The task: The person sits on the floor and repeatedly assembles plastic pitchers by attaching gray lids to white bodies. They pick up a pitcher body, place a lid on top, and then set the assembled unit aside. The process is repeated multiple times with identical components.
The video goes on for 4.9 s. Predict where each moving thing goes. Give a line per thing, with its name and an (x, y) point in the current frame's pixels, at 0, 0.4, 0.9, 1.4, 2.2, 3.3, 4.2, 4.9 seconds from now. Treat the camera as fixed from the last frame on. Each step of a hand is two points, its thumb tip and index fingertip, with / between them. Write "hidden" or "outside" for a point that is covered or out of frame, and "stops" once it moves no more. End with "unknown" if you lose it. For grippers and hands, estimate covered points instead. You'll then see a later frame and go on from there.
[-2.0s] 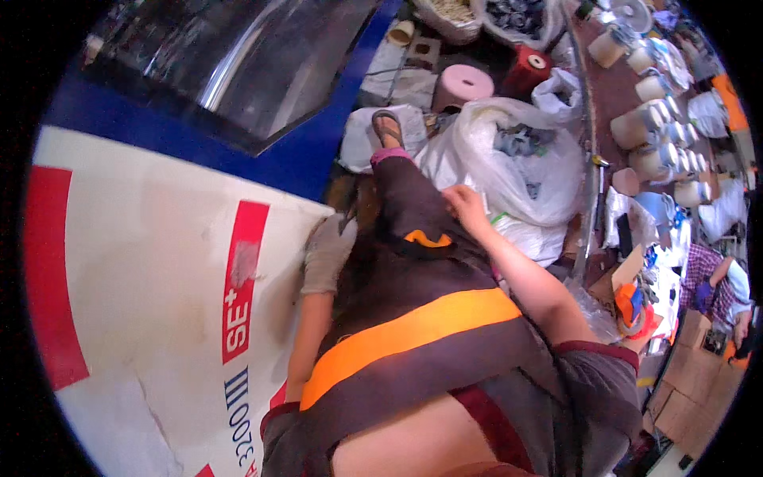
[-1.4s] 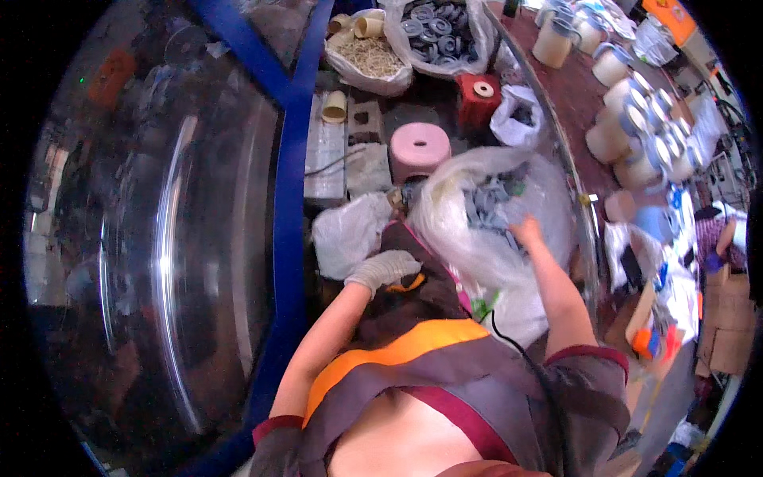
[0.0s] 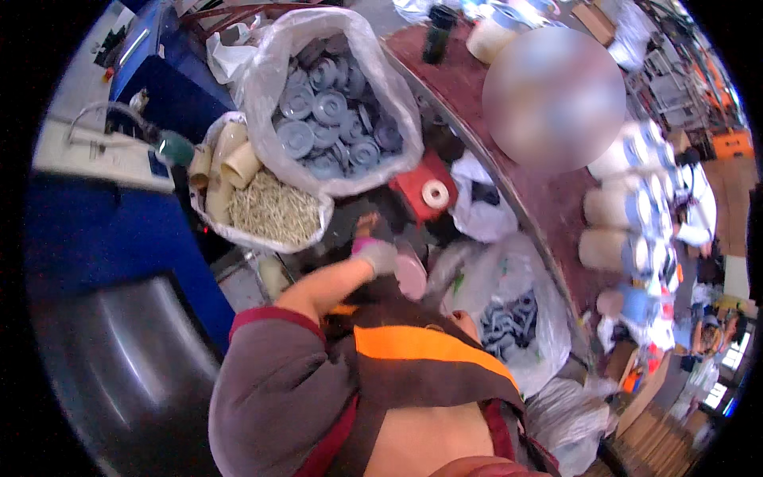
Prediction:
cream plastic pitcher body: (272, 277) (272, 277) (272, 277) (272, 277) (272, 277) (319, 247) (316, 226) (355, 280)
left hand: (393, 262)/(388, 261) (352, 247)/(346, 250) (315, 280)/(315, 284) (358, 250)/(358, 254) (351, 244)/(350, 237) (318, 254)/(301, 245) (277, 231)/(281, 225) (348, 260)/(350, 255)
right hand: (448, 315)/(452, 314) (434, 236)/(441, 235) (431, 224)/(437, 227) (380, 238)/(382, 236) (388, 219)/(387, 213) (341, 230)/(337, 224) (330, 206)/(326, 197) (366, 257)/(357, 244)

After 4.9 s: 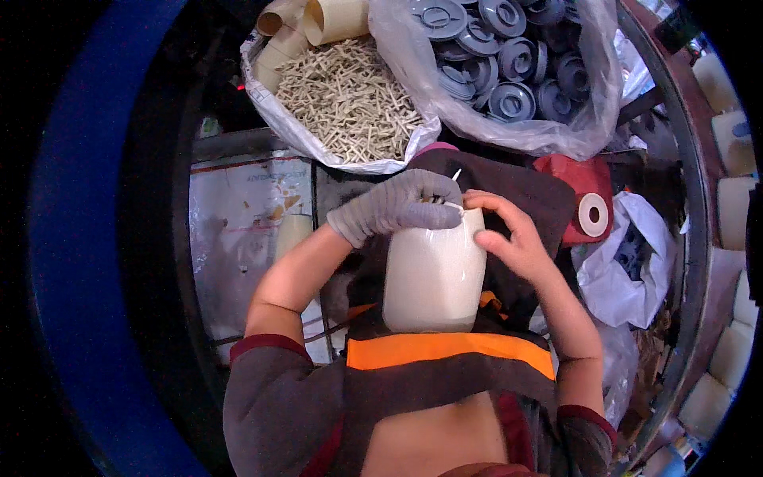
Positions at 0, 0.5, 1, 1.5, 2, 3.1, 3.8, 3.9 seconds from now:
cream plastic pitcher body: (434, 270) (435, 223) (460, 244) (445, 265) (457, 263) (406, 276) (419, 283) (420, 281)
left hand: (449, 222)/(452, 218) (425, 156)/(417, 159) (469, 204)/(485, 177) (439, 190)/(445, 197) (464, 195)/(470, 200) (428, 215)/(446, 223) (451, 234)/(452, 233) (451, 237)/(448, 236)
right hand: (486, 237)/(477, 204) (448, 272)/(462, 213) (490, 229)/(497, 157) (476, 263)/(482, 208) (496, 247)/(510, 214) (546, 212)/(536, 206) (650, 287)/(647, 279) (651, 284)/(649, 276)

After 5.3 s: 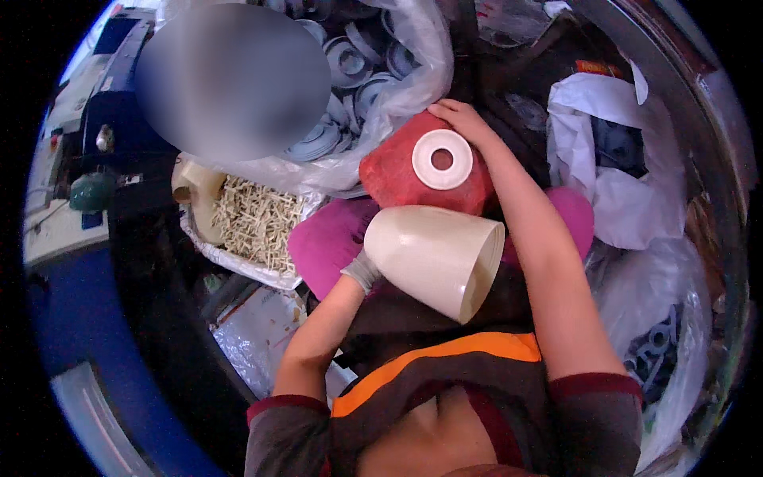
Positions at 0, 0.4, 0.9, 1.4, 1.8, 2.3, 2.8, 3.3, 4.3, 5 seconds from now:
cream plastic pitcher body: (434, 258) (410, 175) (396, 212) (403, 333) (449, 362) (444, 337) (384, 333) (409, 309) (418, 323) (425, 344)
gray pitcher top with handle: hidden hidden hidden hidden hidden (647, 291) (476, 224) (492, 219) (442, 237) (428, 275)
red wrapped block: (423, 169) (387, 129) (425, 150) stops
left hand: (393, 232)/(403, 219) (369, 185)/(381, 171) (340, 173)/(345, 159) (382, 261)/(397, 238) (427, 283)/(451, 304) (437, 259)/(460, 261) (357, 268)/(390, 261) (376, 233)/(402, 230) (380, 234)/(421, 225) (418, 304)/(433, 260)
right hand: (430, 108)/(429, 110) (454, 117)/(449, 117) (503, 160)/(522, 132) (506, 337)/(513, 327) (619, 326)/(627, 328) (650, 328)/(662, 297) (520, 246)/(509, 239) (529, 253)/(514, 256) (478, 238)/(474, 216) (472, 270)/(464, 243)

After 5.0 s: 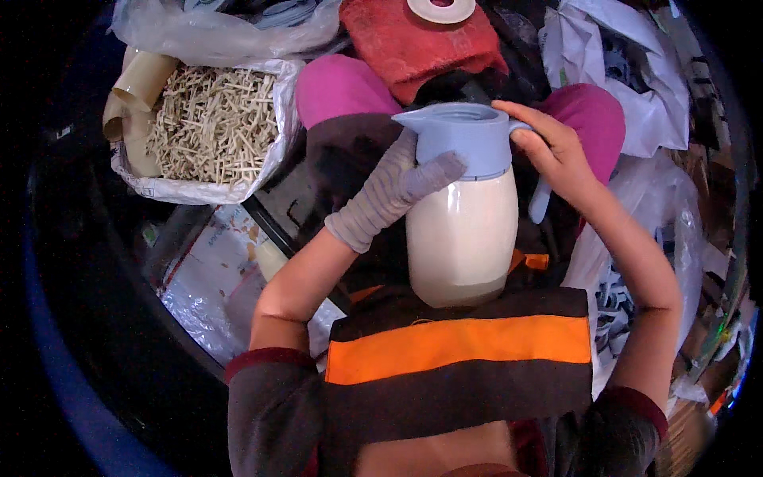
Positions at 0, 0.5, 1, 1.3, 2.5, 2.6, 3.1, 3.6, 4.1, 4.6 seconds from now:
cream plastic pitcher body: (461, 236) (486, 235) (532, 94) (426, 14) (488, 102) (490, 99) (269, 98) (276, 57) (432, 35) (540, 96)
gray pitcher top with handle: (463, 140) (512, 149) (623, 34) outside (455, 8) (449, 12) (194, 151) (224, 127) (273, 66) (389, 18)
round gray pitcher base cap: hidden outside outside outside outside outside outside outside (581, 32) (637, 191)
white-ended spool tool: (441, 6) (441, 6) outside outside (392, 39) (402, 36) stops
left hand: (472, 165)/(467, 122) (432, 29)/(425, 9) outside unknown
right hand: (516, 136)/(500, 107) (563, 185)/(535, 155) (661, 85)/(635, 75) outside (527, 12)/(533, 13) (515, 11)/(523, 14) outside (372, 14)/outside outside (568, 19)/outside

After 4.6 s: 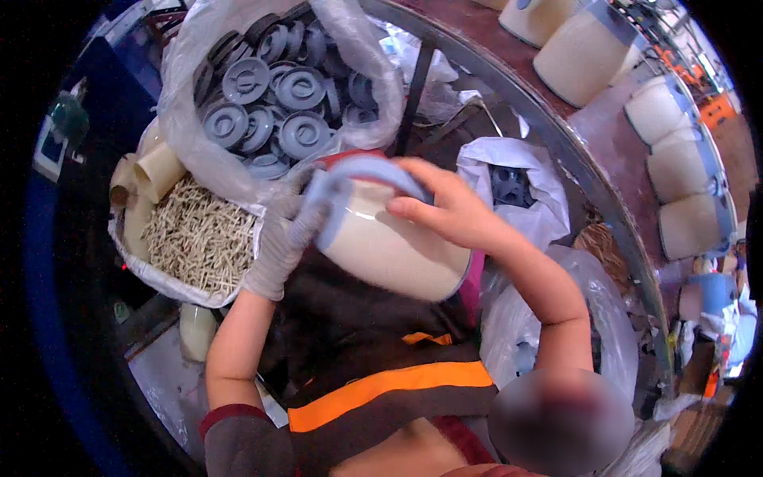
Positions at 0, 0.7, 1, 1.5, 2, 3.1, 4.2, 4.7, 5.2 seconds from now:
cream plastic pitcher body: hidden (251, 375) (240, 380) (297, 299) (357, 328) (409, 314) (372, 324) (377, 343) (420, 261)
gray pitcher top with handle: hidden hidden hidden hidden hidden (508, 259) (370, 253) (369, 271) (462, 186)
left hand: (327, 206)/(323, 180) (233, 358)/(224, 352) (227, 368)/(223, 365) (273, 332)/(264, 295) (178, 221)/(166, 217) (442, 264)/(453, 233) (323, 241)/(363, 241) (357, 284)/(373, 261) (358, 208)/(343, 174)
right hand: (399, 201)/(393, 175) (575, 149)/(575, 143) (438, 147)/(435, 134) (305, 328)/(274, 240) (372, 314)/(360, 264) (535, 212)/(520, 216) (403, 238)/(398, 236) (407, 258)/(405, 270) (506, 186)/(507, 210)

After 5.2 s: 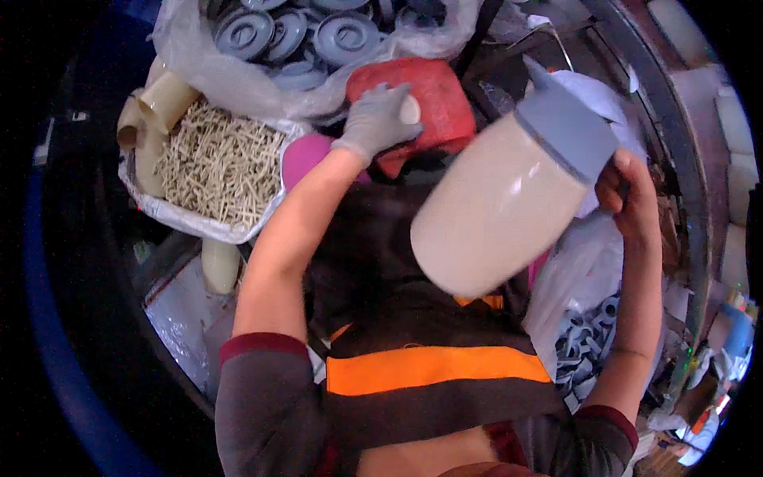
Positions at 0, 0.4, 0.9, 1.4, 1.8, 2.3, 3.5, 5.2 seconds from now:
cream plastic pitcher body: (498, 209) (415, 114) (416, 115) (405, 110) (409, 109) (403, 108) (433, 226) (426, 272)
gray pitcher top with handle: (568, 129) (422, 74) (426, 85) (427, 57) (438, 52) (437, 56) (475, 114) (443, 204)
white-ended spool tool: (403, 111) (428, 2) (456, 24) (345, 30) (361, 75) (358, 70) stops
left hand: (419, 125)/(401, 82) (455, 33)/outside (466, 51)/outside outside (377, 40)/(382, 37) (375, 74)/(352, 55) (420, 120)/(453, 123) (385, 106)/(391, 84)
right hand: (622, 149)/(613, 176) (453, 88)/(457, 64) (454, 90)/(466, 62) (472, 84)/(472, 65) (480, 77)/(477, 59) (479, 81)/(476, 60) (527, 138)/(518, 163) (485, 232)/(491, 221)

